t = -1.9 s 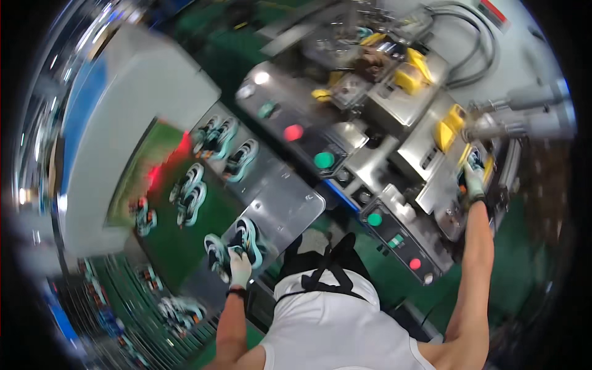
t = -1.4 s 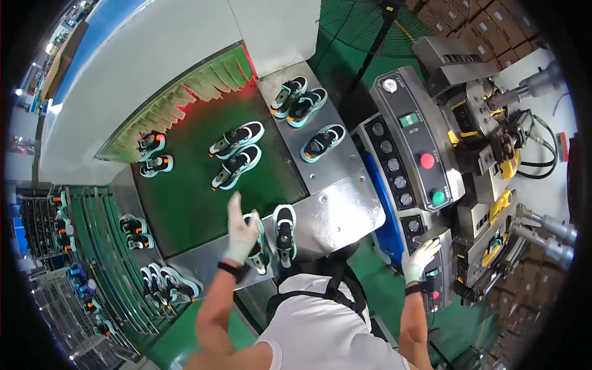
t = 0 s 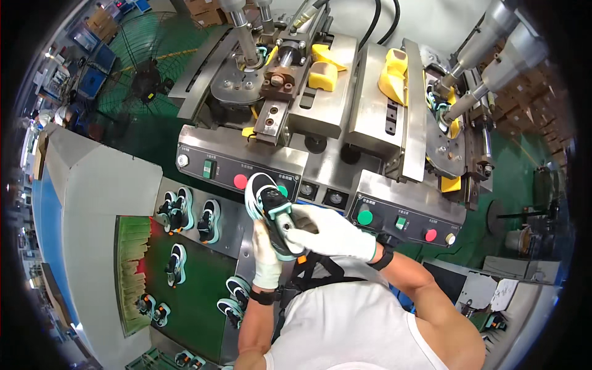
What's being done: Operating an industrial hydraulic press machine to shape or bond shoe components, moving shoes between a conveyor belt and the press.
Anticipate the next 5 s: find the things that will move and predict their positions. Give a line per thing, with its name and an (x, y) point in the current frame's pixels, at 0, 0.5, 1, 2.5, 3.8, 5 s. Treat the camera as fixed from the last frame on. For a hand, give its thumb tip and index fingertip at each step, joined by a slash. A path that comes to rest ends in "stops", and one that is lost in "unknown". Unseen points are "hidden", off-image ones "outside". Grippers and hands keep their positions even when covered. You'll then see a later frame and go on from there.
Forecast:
black and mint sneaker: (240, 290) (240, 290) (240, 290) (240, 290) (240, 290) (244, 278)
black and mint sneaker: (275, 215) (280, 245) (265, 241) (334, 237) (287, 79) hidden
black and mint sneaker: (259, 55) (259, 55) (259, 55) (267, 76) (250, 273) (269, 272)
left hand: (253, 224)/(268, 209) (252, 249)/(272, 240) (258, 259)/(243, 243) (269, 88)/(252, 78) (271, 281)/(256, 280) (249, 291)/(236, 280)
right hand: (291, 236)/(291, 212) (278, 224)/(276, 213) (266, 269)/(271, 252) (356, 237)/(359, 204) (279, 87)/(281, 81) (274, 277)/(285, 260)

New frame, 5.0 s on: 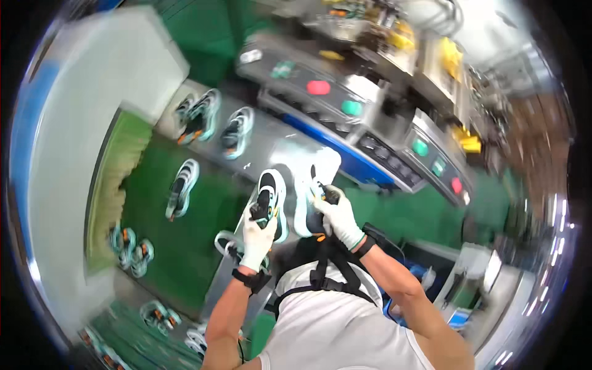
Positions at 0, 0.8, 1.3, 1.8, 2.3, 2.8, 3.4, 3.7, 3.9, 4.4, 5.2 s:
black and mint sneaker: (270, 203) (467, 297) hidden hidden hidden (476, 300) stops
black and mint sneaker: (466, 102) (466, 102) (466, 102) (466, 102) (466, 102) (466, 102) (449, 103) (448, 105) (456, 114) (282, 206) (274, 222)
black and mint sneaker: (316, 192) (450, 335) hidden hidden hidden (459, 334) stops
black and mint sneaker: (141, 258) (141, 258) (141, 258) (141, 258) (145, 256) (336, 162) (470, 214) (481, 194) (485, 159) (447, 102) (465, 109)
left hand: (274, 220)/(258, 206) (463, 298)/(472, 290) (421, 241)/(420, 231) (166, 268)/(153, 278) (145, 262)/(143, 260) (354, 188)/(357, 164) (451, 110)/(443, 91) (448, 100)/(439, 95) (447, 108)/(443, 105) (273, 222)/(261, 214) (266, 257)/(243, 263)
right hand: (316, 202)/(323, 188) (445, 330)/(443, 339) (428, 268)/(434, 263) (379, 226)/(382, 220) (335, 205)/(338, 194) (335, 194)/(343, 169) (456, 232)/(456, 221) (469, 211)/(468, 201) (481, 169)/(478, 163) (441, 102)/(446, 107) (313, 227)/(311, 192)

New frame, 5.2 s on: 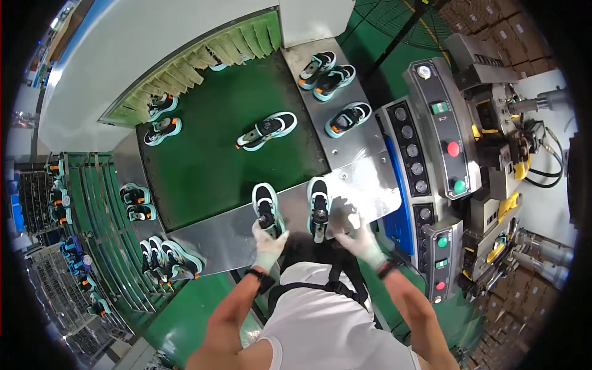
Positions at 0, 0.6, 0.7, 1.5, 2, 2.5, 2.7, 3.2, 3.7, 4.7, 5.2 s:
black and mint sneaker: (267, 209) (384, 217) (404, 255) outside hidden hidden hidden hidden hidden hidden hidden
black and mint sneaker: (319, 208) (388, 246) (405, 284) outside hidden hidden hidden hidden hidden hidden hidden
black and mint sneaker: (520, 129) (520, 129) (520, 129) (520, 129) (520, 129) (520, 129) (520, 129) (520, 129) (496, 114) (356, 172) (337, 177)
black and mint sneaker: (266, 130) (266, 130) (266, 130) (266, 130) (266, 130) (278, 135) (294, 152) (477, 207) (486, 255) (487, 121) (501, 122)
left hand: (286, 228)/(262, 217) (367, 242)/(370, 222) (384, 271)/(394, 252) outside (368, 201)/(367, 194) (280, 146)/(276, 130) (298, 159)/(288, 145) (458, 173)/(474, 155) (484, 117)/(489, 98) (342, 182)/(330, 168) (341, 190)/(327, 182)
right hand: (344, 239)/(365, 212) (387, 250)/(392, 247) (400, 287)/(404, 283) outside (391, 309)/(398, 309) (376, 285)/(383, 285) (386, 258)/(392, 253) (469, 238)/(457, 200) (477, 279)/(476, 252) (483, 112)/(483, 112) (496, 108)/(493, 111)

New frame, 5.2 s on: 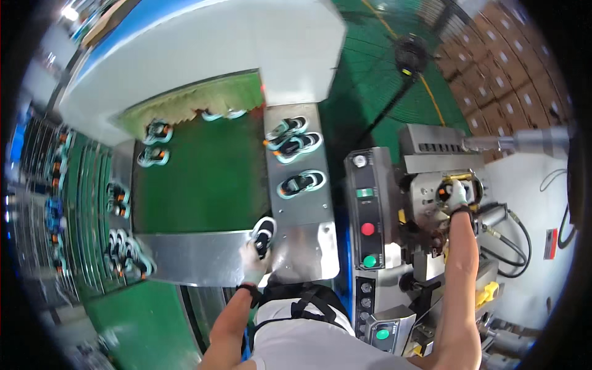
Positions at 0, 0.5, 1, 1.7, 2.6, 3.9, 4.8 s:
black and mint sneaker: (466, 329) (466, 329) (466, 329) (466, 329) (466, 329) (439, 311) (354, 318)
black and mint sneaker: (456, 191) (447, 177) stops
black and mint sneaker: (154, 156) (154, 156) (138, 169) (300, 285) outside outside (436, 300)
left hand: (267, 251)/(255, 241) (179, 225)/(166, 219) (142, 166)/(139, 164) (298, 314)/(308, 313) (368, 340)/(383, 333) (434, 311)/(440, 298) (319, 297)/(319, 290)
right hand: (452, 177)/(448, 180) (361, 257)/(386, 239) (343, 272)/(362, 257) (274, 303)/(297, 295) outside outside (439, 302)/(438, 310)

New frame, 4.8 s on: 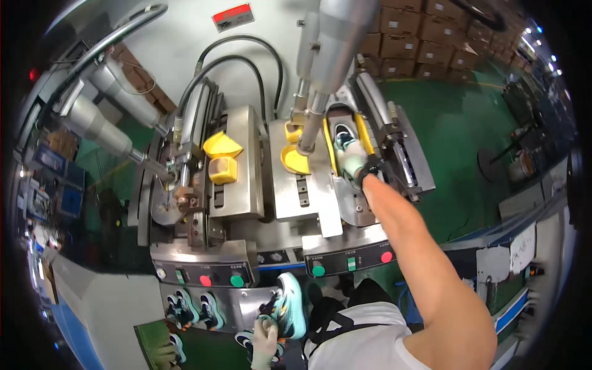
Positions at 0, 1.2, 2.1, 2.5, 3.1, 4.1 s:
black and mint sneaker: (248, 341) (255, 331) (478, 316) (515, 289) hidden hidden
black and mint sneaker: (285, 307) (264, 327) (492, 354) (506, 331) hidden hidden
black and mint sneaker: (347, 145) hidden hidden hidden hidden (348, 123)
black and mint sneaker: (176, 349) (176, 349) (176, 349) (176, 349) (176, 349) (238, 349)
left hand: (274, 321)/(270, 317) (273, 341)/(258, 335) (460, 328)/(472, 308) (503, 299)/(515, 280) (213, 328)/(211, 327) (236, 355)/(234, 350)
right hand: (345, 146)/(360, 142) (279, 323)/(281, 311) (480, 355)/(484, 352) (503, 329)/(504, 334) (391, 311)/(397, 302) (272, 329)/(278, 319)

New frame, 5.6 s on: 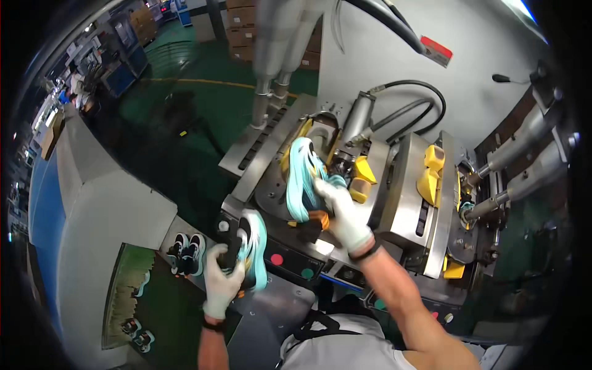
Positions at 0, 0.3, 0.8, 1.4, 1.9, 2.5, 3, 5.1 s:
black and mint sneaker: (248, 252) (237, 334) (243, 343) (249, 352) stops
black and mint sneaker: (466, 205) (466, 205) (466, 205) (466, 205) (466, 205) (466, 205) (466, 205) (275, 333)
black and mint sneaker: (307, 182) (311, 151) (328, 137) (308, 143) hidden hidden hidden hidden
black and mint sneaker: (143, 340) (143, 340) (143, 340) (143, 340) (143, 348) (230, 363) (402, 352) (434, 200)
left hand: (239, 262)/(226, 248) (240, 337)/(228, 338) (255, 340)/(246, 340) (197, 352)/(193, 355) (148, 343)/(145, 343) (214, 336)/(229, 336) (410, 345)/(425, 333) (271, 344)/(262, 337)
right hand: (314, 194)/(312, 189) (305, 147)/(307, 147) (314, 140)/(314, 139) (327, 251)/(324, 222) (307, 303)/(308, 282) outside/(245, 349) (388, 349)/(393, 331) (426, 201)/(424, 204)

